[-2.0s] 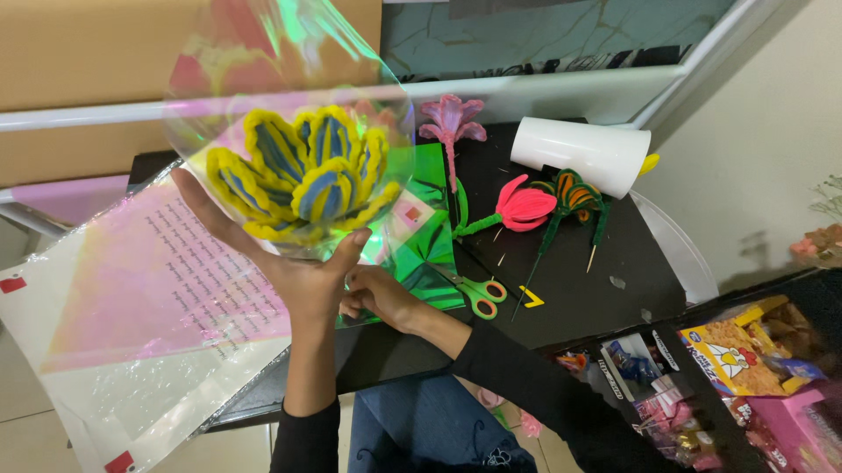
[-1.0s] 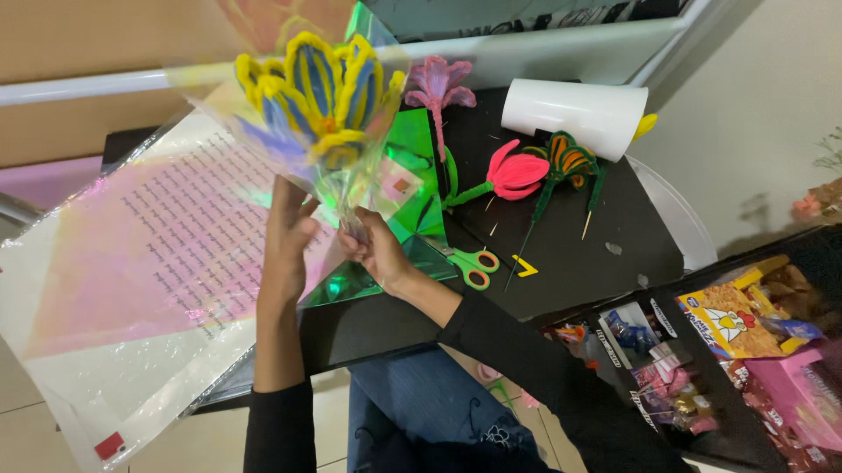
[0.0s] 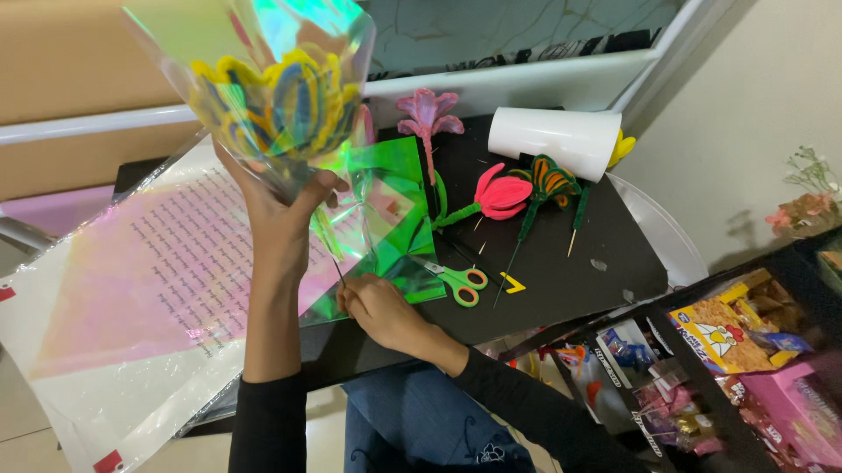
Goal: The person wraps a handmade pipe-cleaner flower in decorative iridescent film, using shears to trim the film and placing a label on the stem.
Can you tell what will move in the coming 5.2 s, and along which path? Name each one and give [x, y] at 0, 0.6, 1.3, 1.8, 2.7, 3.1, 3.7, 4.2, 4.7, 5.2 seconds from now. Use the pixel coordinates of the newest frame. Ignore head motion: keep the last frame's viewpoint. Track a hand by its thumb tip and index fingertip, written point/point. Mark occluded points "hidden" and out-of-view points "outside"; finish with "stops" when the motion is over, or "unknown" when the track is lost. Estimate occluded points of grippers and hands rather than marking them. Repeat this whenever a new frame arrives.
yellow and blue pipe-cleaner flower in iridescent film: [276, 112] [282, 122] [317, 204] [314, 190] [327, 163] [323, 155] [356, 139] [363, 128] [349, 125] [310, 140]
left hand: [334, 179]/[224, 120] [362, 181]/[223, 159] [343, 241]/[317, 205] [333, 240]/[309, 188] [349, 268]/[294, 166] [368, 256]/[376, 255] [356, 244]/[359, 268] [346, 241]/[366, 239] [364, 245]/[358, 231] [359, 258]/[357, 249]
right hand: [347, 296]/[348, 315] [351, 283]/[351, 286] [365, 270]/[360, 277] [363, 275]/[367, 282] [415, 120]/[414, 134] [406, 146]/[408, 132] [422, 153]/[434, 144] [420, 138]/[439, 117] [383, 256]/[389, 226] [395, 249]/[395, 234]

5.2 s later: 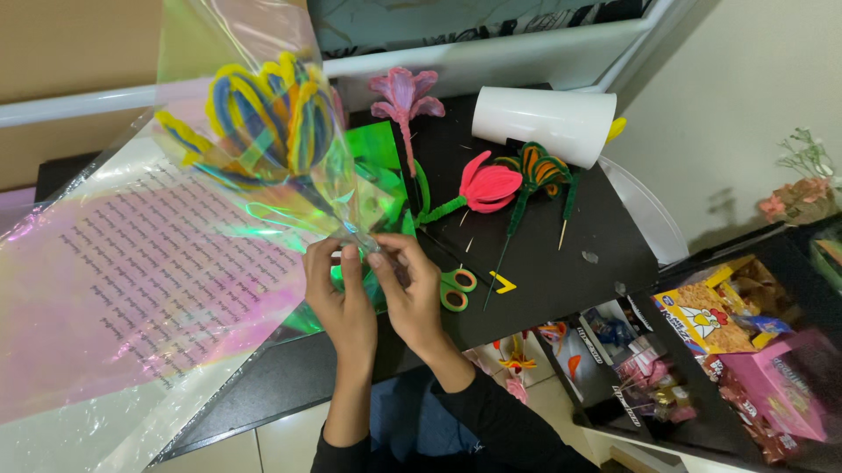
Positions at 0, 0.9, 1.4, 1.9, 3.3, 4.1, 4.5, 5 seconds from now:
yellow and blue pipe-cleaner flower in iridescent film: [267, 138] [289, 153] [287, 181] [282, 197] [305, 186] [315, 180] stops
left hand: [335, 273]/[332, 261] [344, 287]/[345, 283] [342, 287]/[347, 286] [349, 284]/[353, 284] [362, 275]/[368, 275] [372, 277]/[377, 275] [370, 281]/[372, 280] [377, 281]/[378, 280]
right hand: [376, 263]/[375, 245] [385, 284]/[388, 249] [377, 286]/[352, 288] [380, 281]/[362, 275] [403, 287]/[393, 266] [396, 287]/[393, 272] stops

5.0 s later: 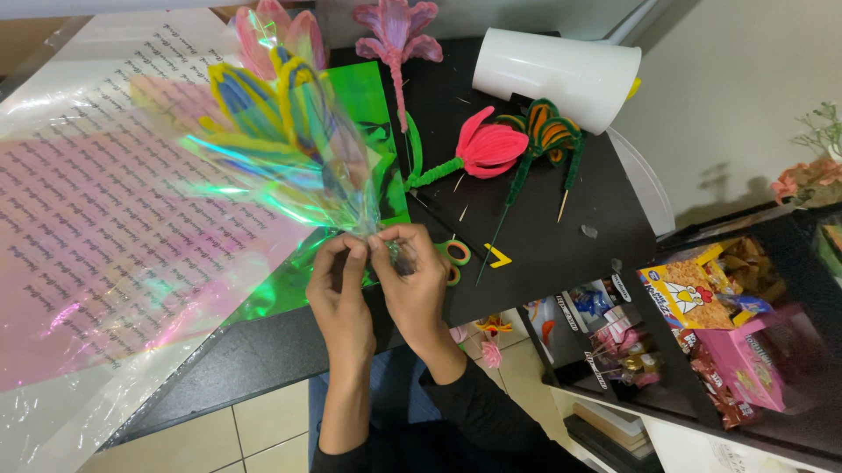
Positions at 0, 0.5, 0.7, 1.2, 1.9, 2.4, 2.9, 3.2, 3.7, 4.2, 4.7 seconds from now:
yellow and blue pipe-cleaner flower in iridescent film: [283, 129] [278, 129] [280, 128] [315, 114] [278, 125] [251, 146] [250, 150] [255, 133] [237, 141] [224, 165] [228, 162]
left hand: [363, 253]/[363, 252] [362, 253]/[364, 251] [365, 256]/[366, 255] [380, 256]/[380, 256] [369, 256]/[367, 255] [355, 255]/[355, 257] [354, 259]/[353, 262] [360, 262]/[357, 263] [356, 261]/[353, 262] [354, 267]/[352, 266] [349, 274]/[357, 268]
right hand: [381, 258]/[381, 250] [383, 250]/[384, 245] [381, 248]/[384, 245] [397, 241]/[396, 242] [374, 244]/[376, 243] [373, 255]/[373, 248] [365, 255]/[366, 245] [366, 251]/[373, 252] [362, 254]/[360, 256] [363, 259]/[355, 264] [367, 260]/[382, 261]

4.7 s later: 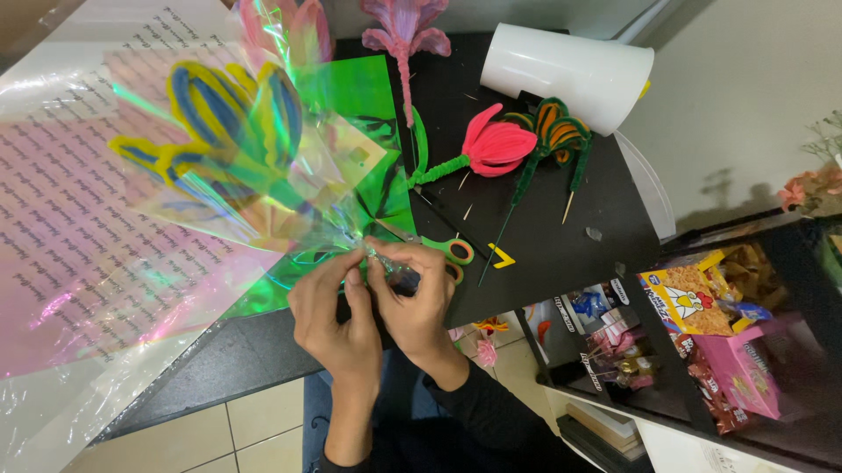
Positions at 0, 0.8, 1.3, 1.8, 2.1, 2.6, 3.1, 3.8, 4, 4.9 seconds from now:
yellow and blue pipe-cleaner flower in iridescent film: [230, 151] [209, 179] [191, 196] [182, 224] [210, 171] [227, 151] [211, 166] [214, 129] [240, 128] [334, 79]
left hand: [353, 271]/[361, 265] [335, 267]/[345, 268] [327, 277]/[337, 267] [332, 278]/[335, 281] [312, 318]/[242, 298] [358, 276]/[362, 262] [351, 261]/[366, 257] [320, 249]/[341, 258] [325, 249]/[329, 265] [343, 245]/[354, 266]
right hand: [371, 256]/[387, 258] [362, 267]/[380, 275] [356, 279]/[391, 300] [356, 281]/[385, 301] [360, 282]/[392, 292] [367, 272]/[396, 290] [357, 267]/[378, 263] [476, 191]/[388, 121] outside unknown

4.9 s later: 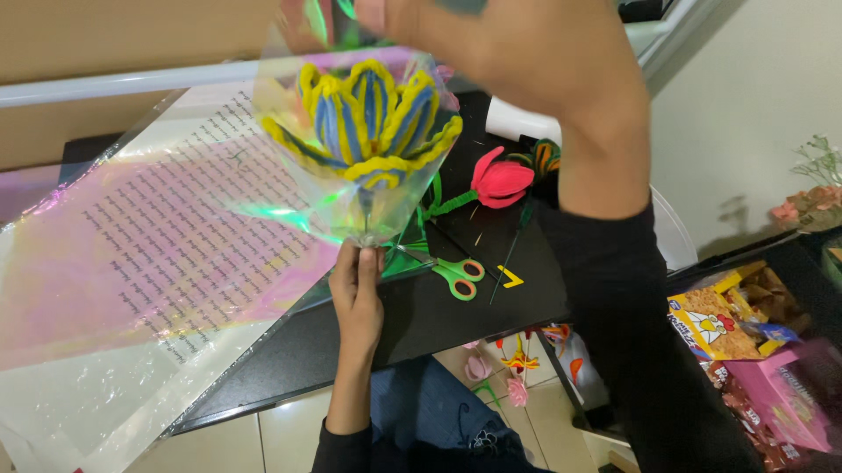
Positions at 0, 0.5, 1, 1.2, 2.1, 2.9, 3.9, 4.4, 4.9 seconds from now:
yellow and blue pipe-cleaner flower in iridescent film: [360, 138] [317, 137] [319, 128] [337, 139] [325, 133] [333, 135] [335, 171] [352, 177] [342, 166]
left hand: [367, 260]/[376, 279] [375, 259]/[387, 275] [372, 257]/[385, 269] [368, 257]/[385, 259] [369, 254]/[381, 270] [365, 256]/[382, 261] [370, 278]/[377, 280] [367, 282]/[377, 294] [365, 280]/[373, 295]

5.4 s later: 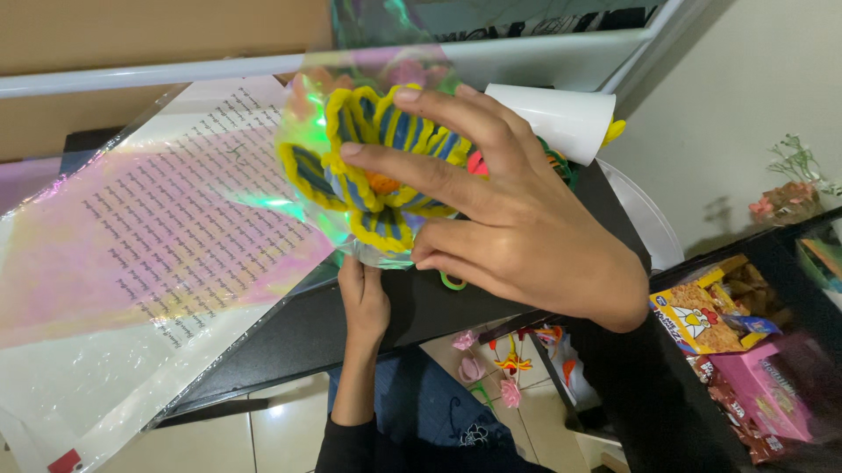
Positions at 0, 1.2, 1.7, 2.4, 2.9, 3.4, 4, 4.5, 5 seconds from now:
yellow and blue pipe-cleaner flower in iridescent film: [372, 171] [370, 178] [377, 164] [351, 196] [365, 207] [377, 213] [276, 201] [47, 423] [188, 326]
pink and white wrapping sheet with printed script: [164, 243] [164, 243] [164, 243] [164, 243] [164, 243] [164, 243] [164, 243] [168, 249] [108, 230]
left hand: [372, 261]/[383, 254] [373, 263]/[383, 268] [380, 261]/[389, 267] [369, 267]/[375, 249] [365, 262]/[373, 254] [362, 264]/[370, 264] [338, 284]/[349, 295] [225, 415]/[237, 421] [256, 379]/[261, 348]
right hand: [396, 256]/[439, 253] [443, 256]/[426, 268] [369, 223]/[385, 235] [509, 82]/[548, 23] [379, 156]/[341, 74] [391, 74]/[390, 60] [424, 43]/[400, 56] [337, 247]/[336, 242] [317, 295]/[319, 291]

